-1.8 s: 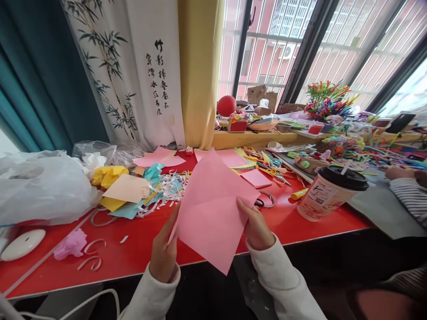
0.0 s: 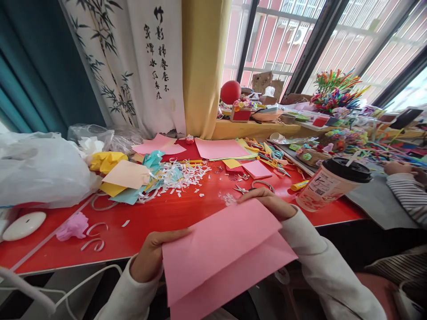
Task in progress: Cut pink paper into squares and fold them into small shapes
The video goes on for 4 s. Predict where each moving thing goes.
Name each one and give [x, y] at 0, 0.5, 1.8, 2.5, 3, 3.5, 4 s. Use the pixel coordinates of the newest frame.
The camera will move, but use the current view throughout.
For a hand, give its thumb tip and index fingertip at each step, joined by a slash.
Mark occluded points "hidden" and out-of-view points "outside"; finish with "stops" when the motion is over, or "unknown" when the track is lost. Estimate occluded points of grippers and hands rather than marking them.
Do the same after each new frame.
pink paper sheet: [223, 255] [213, 213] [215, 246] [220, 253] [225, 268] [237, 226] [216, 239]
left hand: [186, 240]/[189, 227] [180, 237]/[186, 223] [201, 217]/[200, 211] [197, 219]/[198, 219] [204, 221]/[202, 231] [215, 248]/[216, 261] [204, 209]/[200, 205]
right hand: [250, 198]/[240, 196] [248, 200]/[234, 189] [222, 210]/[233, 219] [227, 209]/[236, 221] [215, 210]/[214, 191] [224, 167]/[228, 172] [202, 191]/[209, 197]

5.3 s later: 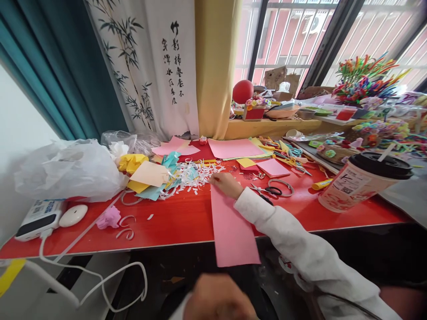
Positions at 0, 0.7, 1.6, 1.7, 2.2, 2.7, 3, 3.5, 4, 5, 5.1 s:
pink paper sheet: [232, 224] [234, 236] [233, 228] [229, 225] [222, 221] [225, 219] [227, 217] [227, 211] stops
right hand: [209, 180]/[211, 184] [214, 207]/[201, 194] [212, 204]/[201, 196] [211, 203]/[201, 194] [240, 204]/[220, 199] [244, 237]/[232, 233] [240, 230]/[239, 238] [238, 220]/[241, 221] [240, 223]/[240, 210] [240, 220]/[235, 209] [240, 220]/[235, 209]

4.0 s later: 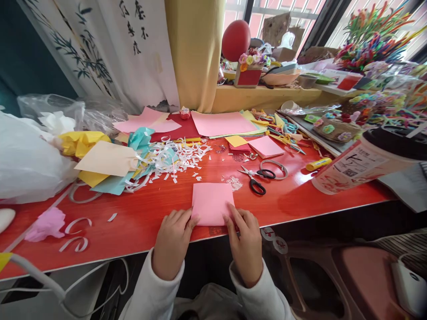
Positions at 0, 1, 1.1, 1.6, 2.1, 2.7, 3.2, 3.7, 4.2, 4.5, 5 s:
left hand: [196, 217]/[196, 215] [191, 218]/[199, 204] [191, 218]/[198, 204] [194, 214]/[198, 202] [193, 215]/[199, 203] [193, 216]/[200, 204] [194, 217]/[199, 203] [197, 220]/[200, 209] [199, 238]/[204, 223] [193, 240]/[202, 224] [192, 248]/[196, 231]
right hand: [227, 218]/[227, 203] [228, 214]/[221, 200] [228, 214]/[221, 200] [227, 213]/[222, 198] [229, 213]/[223, 198] [217, 221]/[213, 203] [203, 237]/[202, 216] [203, 240]/[202, 217] [221, 239]/[209, 220] [231, 235]/[216, 221] [238, 245]/[224, 230]

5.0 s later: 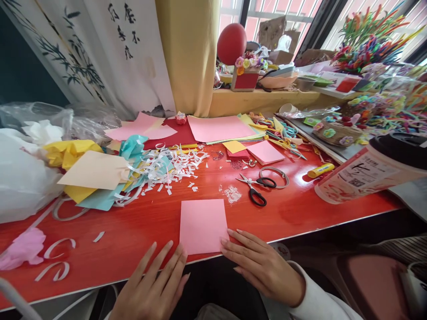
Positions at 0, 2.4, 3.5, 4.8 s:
pink paper sheet: [204, 226] [263, 276] [209, 269] [202, 228]
right hand: [238, 268]/[222, 251] [283, 242]/[280, 248] [241, 277]/[232, 234] [262, 201]/[253, 193]

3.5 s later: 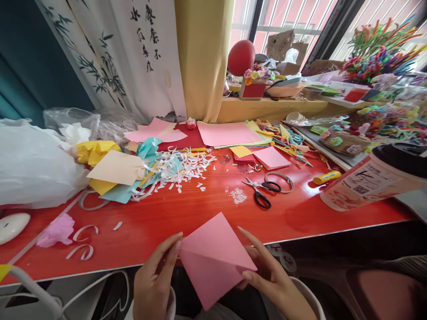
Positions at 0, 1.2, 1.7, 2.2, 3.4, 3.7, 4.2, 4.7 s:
pink paper sheet: [216, 259] [209, 223] [194, 198] [188, 195] [203, 169] [211, 173] stops
black-handled scissors: [261, 191] [261, 191] [262, 191] [258, 202] [235, 233] [233, 226] [232, 222] [232, 222]
left hand: [179, 249]/[182, 238] [184, 235]/[183, 228] [169, 211]/[166, 205] [169, 210]/[167, 209] [175, 184]/[177, 181] [179, 188]/[181, 187] [181, 192]/[184, 194] [180, 193]/[185, 196]
right hand: [244, 267]/[237, 230] [266, 201]/[257, 194] [266, 194]/[264, 187] [266, 195]/[262, 187] [232, 251]/[218, 223] [227, 237]/[215, 219] [226, 232]/[217, 219] [227, 234]/[216, 218]

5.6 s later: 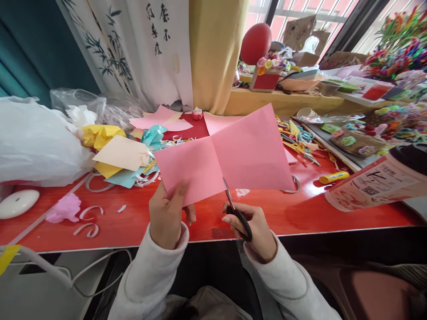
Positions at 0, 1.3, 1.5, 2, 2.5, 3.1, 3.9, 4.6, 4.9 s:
pink paper sheet: [219, 161] [222, 174] [223, 176] [223, 177] [222, 179] [221, 178] [224, 181] [225, 183] [195, 194]
black-handled scissors: [234, 211] [233, 210] [234, 208] [234, 207] [233, 201] [232, 197] [234, 196] [235, 194] [232, 199]
left hand: [190, 181]/[187, 181] [197, 191]/[193, 188] [199, 193]/[195, 192] [200, 196]/[195, 196] [199, 197]/[196, 185] [201, 200]/[197, 192] [202, 203]/[199, 187] [203, 205]/[200, 197] [189, 201]/[189, 204]
right hand: [222, 216]/[224, 216] [220, 212]/[223, 214] [220, 212]/[227, 219] [220, 210]/[230, 219] [219, 205]/[229, 217] [218, 199]/[230, 213] [217, 195]/[233, 214] [219, 192]/[235, 210] [223, 196]/[227, 210]

